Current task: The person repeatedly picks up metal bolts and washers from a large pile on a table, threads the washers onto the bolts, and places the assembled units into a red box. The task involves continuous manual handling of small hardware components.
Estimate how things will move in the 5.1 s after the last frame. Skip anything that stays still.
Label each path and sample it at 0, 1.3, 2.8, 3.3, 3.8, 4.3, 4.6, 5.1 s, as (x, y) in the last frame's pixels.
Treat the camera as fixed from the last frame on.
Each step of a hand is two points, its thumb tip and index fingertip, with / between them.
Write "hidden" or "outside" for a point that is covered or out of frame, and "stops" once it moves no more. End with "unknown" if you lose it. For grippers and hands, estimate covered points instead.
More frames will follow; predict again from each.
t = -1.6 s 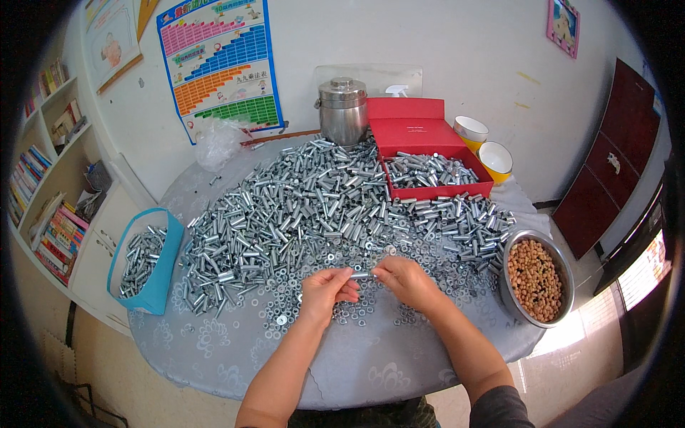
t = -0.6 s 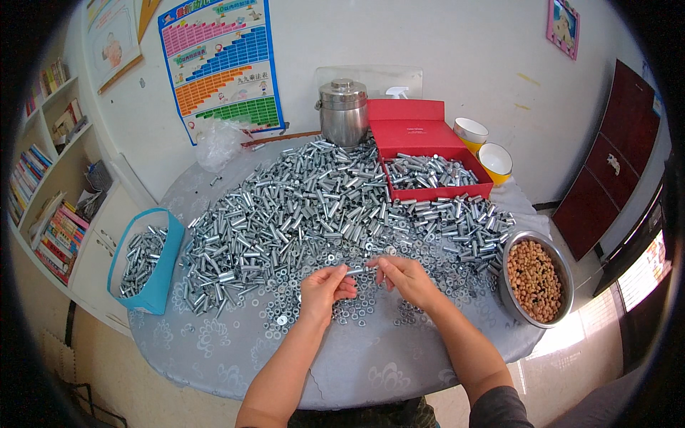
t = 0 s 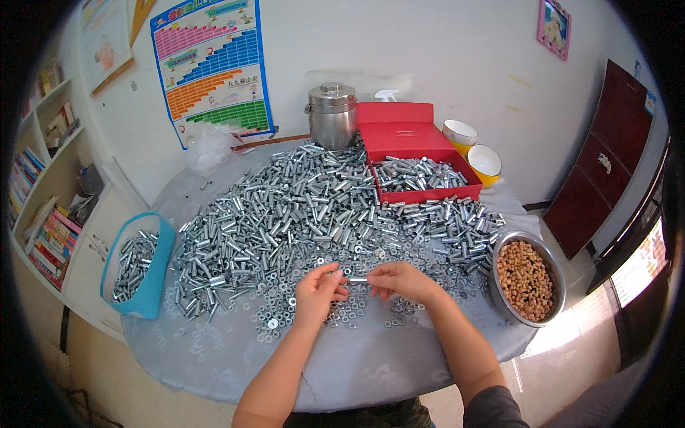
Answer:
silver metal bolt: hidden hidden (363, 265) (361, 266) (359, 279) (346, 274) (346, 276) (354, 278)
left hand: (337, 274)/(339, 268) (298, 255)/(303, 247) (350, 270)/(351, 272) (349, 269)/(353, 274) (350, 265)/(358, 271) (338, 265)/(341, 271) (339, 268)/(342, 274) (345, 274)/(347, 278)
right hand: (371, 278)/(369, 278) (396, 260)/(395, 248) (376, 263)/(372, 254) (376, 263)/(374, 254) (362, 282)/(359, 272) (385, 292)/(385, 282) (375, 288)/(379, 282) (366, 278)/(365, 272)

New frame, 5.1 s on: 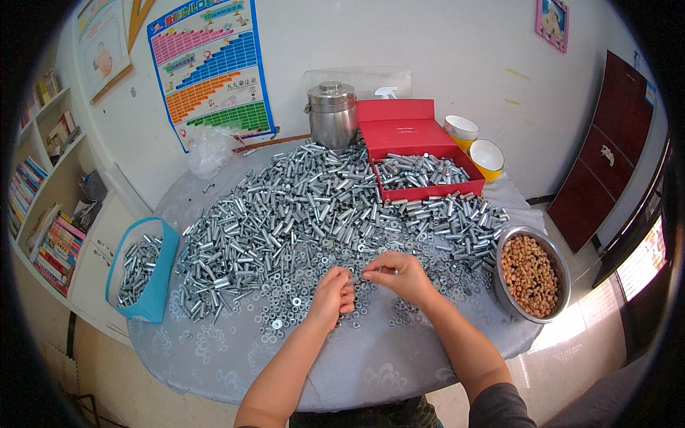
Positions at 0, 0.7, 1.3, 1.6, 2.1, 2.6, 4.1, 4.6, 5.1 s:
left hand: (348, 273)/(350, 278) (342, 268)/(346, 264) (337, 266)/(344, 263) (341, 271)/(348, 268) (343, 272)/(353, 270) (341, 270)/(350, 269) (339, 265)/(348, 269) (342, 267)/(351, 268) (360, 277)/(364, 268)
right hand: (368, 277)/(368, 271) (375, 275)/(369, 265) (374, 282)/(372, 277) (375, 266)/(377, 261) (371, 272)/(375, 265) (376, 285)/(382, 276) (381, 257)/(372, 269) (374, 267)/(370, 268) (375, 270)/(374, 269)

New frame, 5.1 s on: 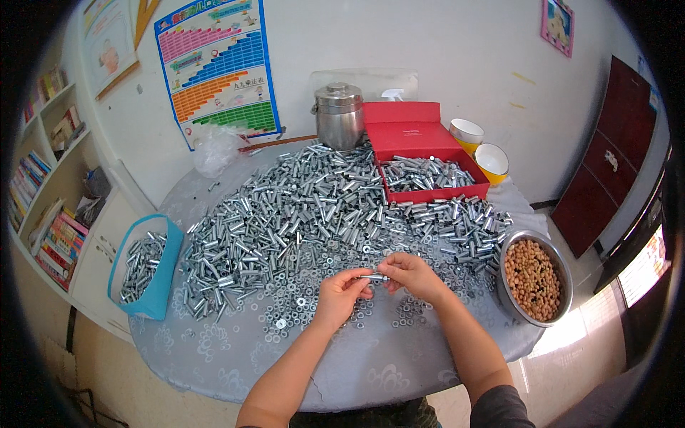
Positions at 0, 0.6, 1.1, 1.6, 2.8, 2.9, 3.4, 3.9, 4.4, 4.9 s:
silver metal bolt: (372, 277) (381, 266) hidden hidden hidden hidden hidden hidden hidden hidden
silver metal bolt: hidden hidden hidden (315, 251) (339, 251) (341, 256) (361, 268) (379, 278) (357, 265) (357, 265)
left hand: (365, 278)/(369, 269) (305, 263)/(295, 260) (302, 267)/(295, 267) (317, 257)/(310, 260) (340, 259)/(338, 257) (341, 260)/(339, 254) (350, 266)/(352, 256) (366, 275)/(372, 271) (344, 264)/(349, 259) (345, 266)/(351, 261)
right hand: (380, 272)/(378, 271) (390, 259)/(389, 265) (415, 198)/(413, 191) (384, 258)/(385, 249) (376, 266)/(379, 256) (378, 265)/(381, 253) (379, 280)/(379, 268) (378, 280)/(382, 270) (378, 293)/(371, 285) (379, 291)/(376, 285)

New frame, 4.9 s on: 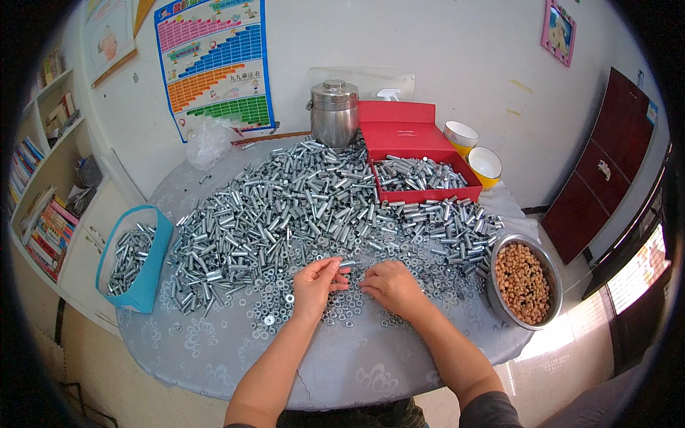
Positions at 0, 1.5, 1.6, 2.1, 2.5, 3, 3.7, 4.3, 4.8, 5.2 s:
silver metal bolt: (348, 263) (359, 268) (357, 266) (349, 264) (359, 272) (353, 270) (356, 268) (360, 272) (357, 270) (355, 268)
left hand: (335, 263)/(341, 259) (343, 266)/(351, 266) (341, 265)/(349, 264) (336, 264)/(345, 263) (343, 269)/(351, 271) (339, 267)/(347, 269) (338, 266)/(348, 266) (346, 269)/(353, 269) (340, 266)/(348, 266) (340, 266)/(347, 266)
right hand: (369, 290)/(366, 284) (371, 273)/(371, 263) (371, 274)/(371, 265) (368, 280)/(369, 275) (377, 267)/(374, 265) (374, 282)/(378, 276) (376, 273)/(376, 261) (382, 263)/(378, 275) (382, 262)/(372, 271) (380, 265)/(370, 271)

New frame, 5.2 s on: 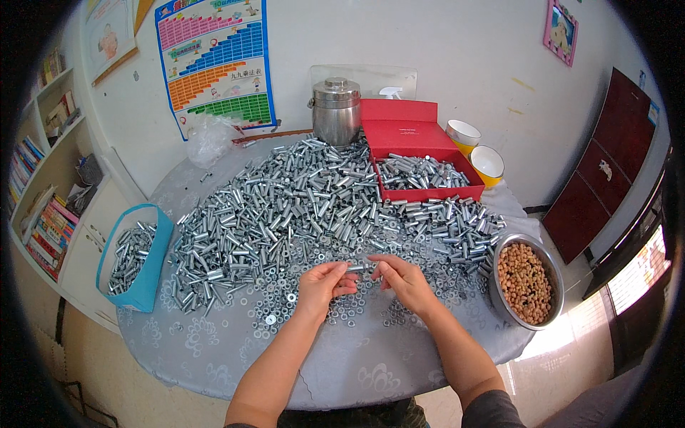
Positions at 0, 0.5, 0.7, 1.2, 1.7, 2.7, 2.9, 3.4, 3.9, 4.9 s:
silver metal bolt: (358, 267) (365, 277) (404, 235) hidden hidden hidden hidden hidden hidden hidden
silver metal bolt: hidden hidden hidden hidden hidden (323, 236) (343, 264) (364, 286) (364, 269) (371, 270)
left hand: (342, 265)/(349, 265) (352, 269)/(355, 265) (336, 260)/(340, 256) (316, 259)/(319, 255) (302, 255)/(302, 251) (323, 236)/(318, 236) (340, 259)/(341, 261) (362, 282)/(362, 280) (354, 275)/(358, 276) (353, 272)/(360, 284)
right hand: (382, 264)/(372, 271) (379, 277)/(375, 276) (413, 241)/(407, 233) (398, 263)/(396, 253) (384, 265)/(383, 253) (386, 269)/(383, 260) (380, 270)/(377, 255) (373, 275)/(367, 266) (376, 273)/(374, 259) (376, 275)/(377, 259)

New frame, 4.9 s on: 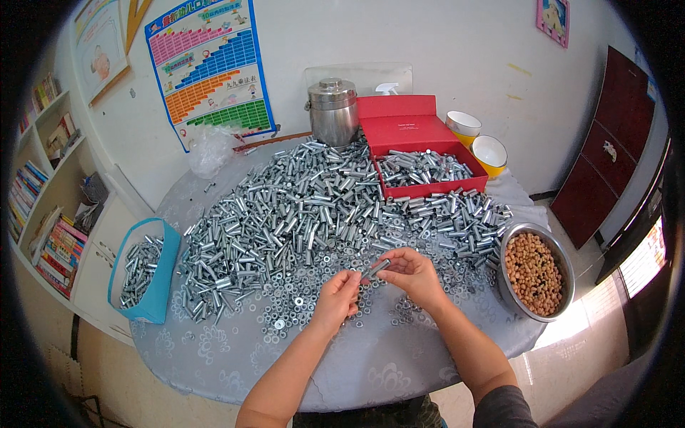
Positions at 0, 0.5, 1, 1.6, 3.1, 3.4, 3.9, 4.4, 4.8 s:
silver metal bolt: (376, 270) (372, 273) (363, 281) (350, 267) (362, 274) (352, 271) (363, 273) stops
left hand: (358, 273)/(366, 285) (356, 273)/(361, 282) (357, 272)/(367, 276) (341, 268)/(346, 273) (347, 270)/(355, 282) (342, 267)/(349, 280) (347, 269)/(353, 282) stops
right hand: (381, 274)/(382, 258) (377, 279)/(379, 263) (369, 287)/(365, 279) (408, 272)/(408, 267) (375, 288)/(375, 278) (381, 295)/(383, 287) (381, 274)/(381, 268) (383, 274)/(379, 265) (385, 282)/(383, 272)

